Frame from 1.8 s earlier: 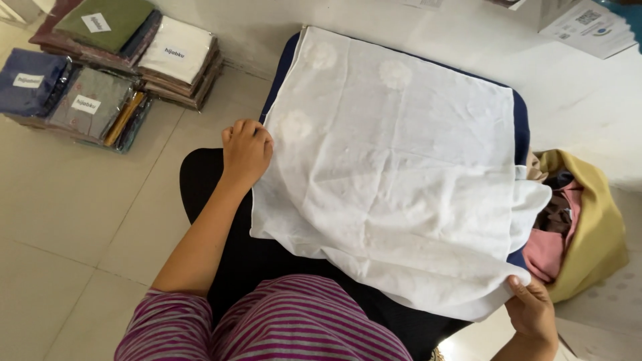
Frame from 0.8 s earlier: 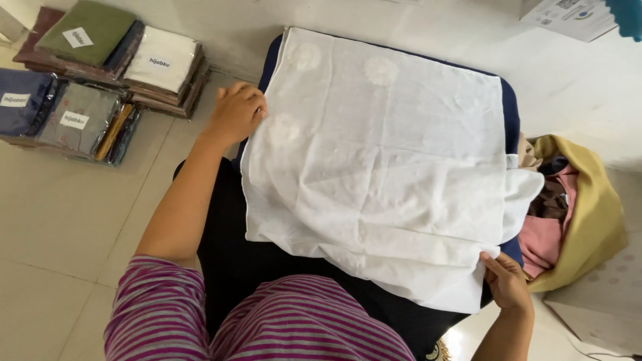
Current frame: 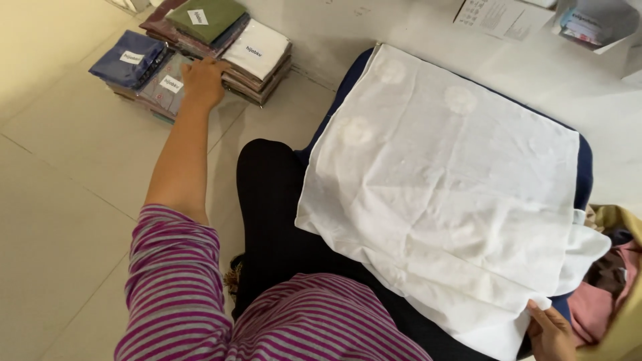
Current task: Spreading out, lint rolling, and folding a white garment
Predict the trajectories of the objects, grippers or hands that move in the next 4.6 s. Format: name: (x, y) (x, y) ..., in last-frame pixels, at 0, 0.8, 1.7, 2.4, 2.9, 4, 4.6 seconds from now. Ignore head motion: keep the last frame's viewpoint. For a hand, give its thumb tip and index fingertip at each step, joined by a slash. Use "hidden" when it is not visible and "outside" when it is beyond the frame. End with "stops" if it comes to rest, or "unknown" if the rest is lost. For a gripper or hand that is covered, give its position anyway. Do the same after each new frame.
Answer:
white scarf with lace flowers: (446, 196) (432, 187) (442, 195) (441, 193) (447, 192) (436, 164) (438, 163)
left hand: (212, 86)/(230, 68) (316, 179)/(318, 172) (351, 211)/(351, 213) (324, 193)/(319, 195) (316, 173)/(314, 170) (380, 56)/(380, 53) (377, 53)/(376, 49)
right hand: (530, 302)/(526, 296) (543, 319)/(541, 320) (558, 330)/(553, 318) (562, 329)/(556, 323) outside/(636, 327) (581, 154)/(576, 158) (592, 158)/(584, 163)

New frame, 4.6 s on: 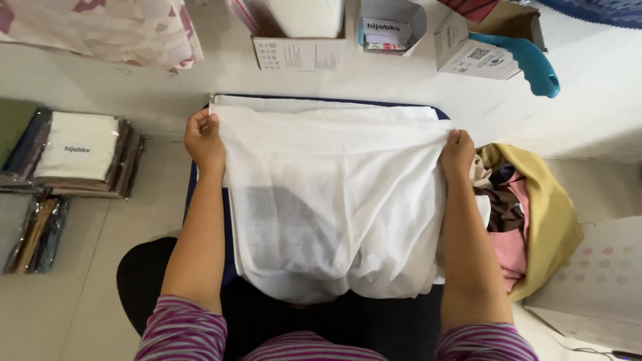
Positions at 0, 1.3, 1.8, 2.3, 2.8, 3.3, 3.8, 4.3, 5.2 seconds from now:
white scarf with lace flowers: (331, 196) (364, 198) (358, 153) (363, 154) (374, 156) (379, 155) (358, 151) (341, 151) (332, 154)
left hand: (213, 115)/(210, 111) (212, 120)/(203, 115) (225, 118)/(202, 111) (400, 220)/(410, 221) (389, 212)/(398, 215) (358, 130)/(363, 140) (326, 110)/(335, 111) (325, 113)/(334, 114) (330, 120)/(330, 118)
right hand: (457, 131)/(453, 135) (567, 174)/(548, 168) (497, 208)/(503, 203) (473, 213)/(474, 206) (478, 212)/(474, 206) (474, 211)/(470, 206) (428, 208)/(443, 211) (433, 201)/(448, 201) (413, 217)/(417, 214)

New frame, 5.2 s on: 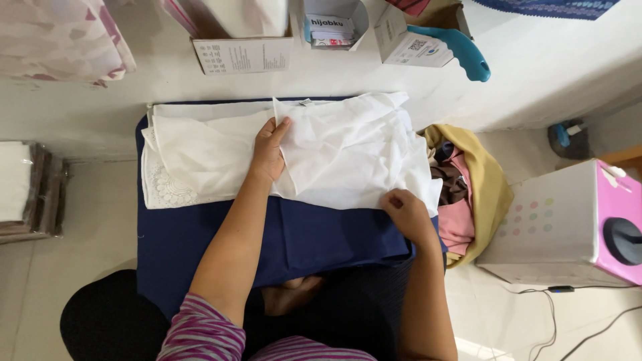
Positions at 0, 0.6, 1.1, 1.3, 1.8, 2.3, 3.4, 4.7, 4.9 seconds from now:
white scarf with lace flowers: (296, 152) (302, 152) (301, 149) (303, 148) (315, 143) (344, 140) (314, 155) (349, 172) (351, 181)
left hand: (289, 118)/(289, 117) (288, 119)/(290, 121) (289, 114)/(291, 117) (282, 113)/(285, 116) (262, 104)/(274, 128) (265, 105)/(281, 107) (218, 111)/(235, 106) (122, 79)/(142, 48) (227, 114)/(239, 119)
right hand: (382, 203)/(385, 200) (389, 196)/(390, 196) (391, 194)/(395, 193) (441, 177)/(439, 176) (506, 117)/(504, 125) (593, 106)/(594, 111) (359, 226)/(347, 212) (560, 268)/(564, 257) (497, 288)/(483, 282)

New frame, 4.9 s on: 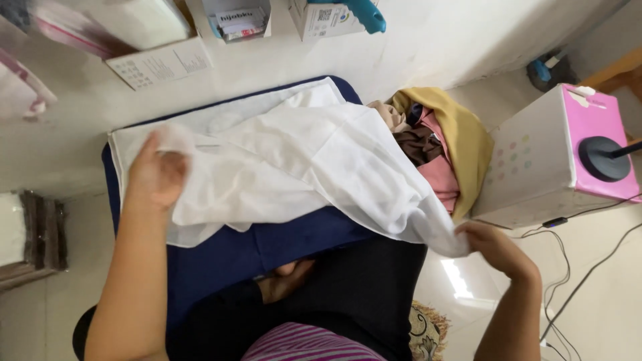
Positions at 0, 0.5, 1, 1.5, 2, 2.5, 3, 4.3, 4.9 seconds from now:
white scarf with lace flowers: (296, 165) (371, 151) (329, 199) (326, 198) (296, 170) (284, 163) (273, 158) (281, 165) (332, 156)
left hand: (159, 130)/(174, 132) (150, 3)/(188, 10) (136, 67)/(154, 72) (271, 156)/(262, 153) (283, 214)/(285, 197) (282, 213)/(284, 207) (277, 213)/(273, 216) (299, 210)/(298, 203) (322, 193)/(331, 195)
right hand: (469, 237)/(456, 234) (570, 204)/(571, 194) (556, 256)/(550, 262) (495, 219)/(503, 221) (295, 205)/(294, 183) (269, 212)/(268, 194) (275, 198)/(273, 196) (328, 173)/(331, 167) unknown

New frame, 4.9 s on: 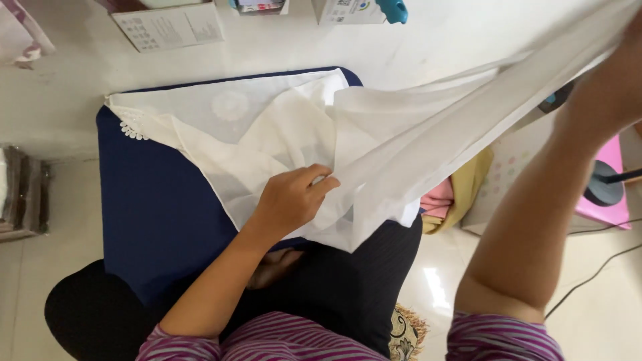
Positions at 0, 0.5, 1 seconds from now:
white scarf with lace flowers: (336, 145) (361, 153) (361, 147)
left hand: (321, 182)/(330, 185) (344, 214)/(336, 203) (297, 139)/(301, 137)

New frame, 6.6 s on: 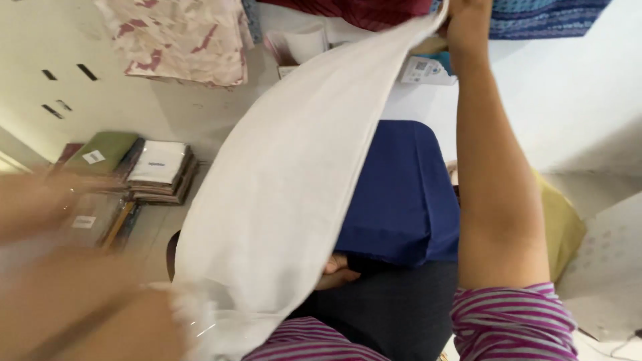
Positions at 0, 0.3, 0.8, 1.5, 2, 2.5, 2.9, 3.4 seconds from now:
white scarf with lace flowers: (281, 191) (315, 203) (314, 219) (324, 200) (320, 188) (317, 179) (319, 177) (320, 200)
left hand: (32, 140)/(121, 92) (447, 223)/(437, 242) (344, 205)/(347, 193) (275, 142)/(274, 130) (265, 105)/(264, 107) (268, 81)/(262, 91) (259, 88)/(266, 80) (243, 133)/(242, 134)
right hand: (449, 2)/(445, 9) (439, 88)/(434, 93) (420, 149)/(420, 151) (423, 150)/(424, 147) (427, 151)/(426, 145) (431, 151)/(426, 142) (434, 150)/(430, 136) (428, 148)/(429, 141)

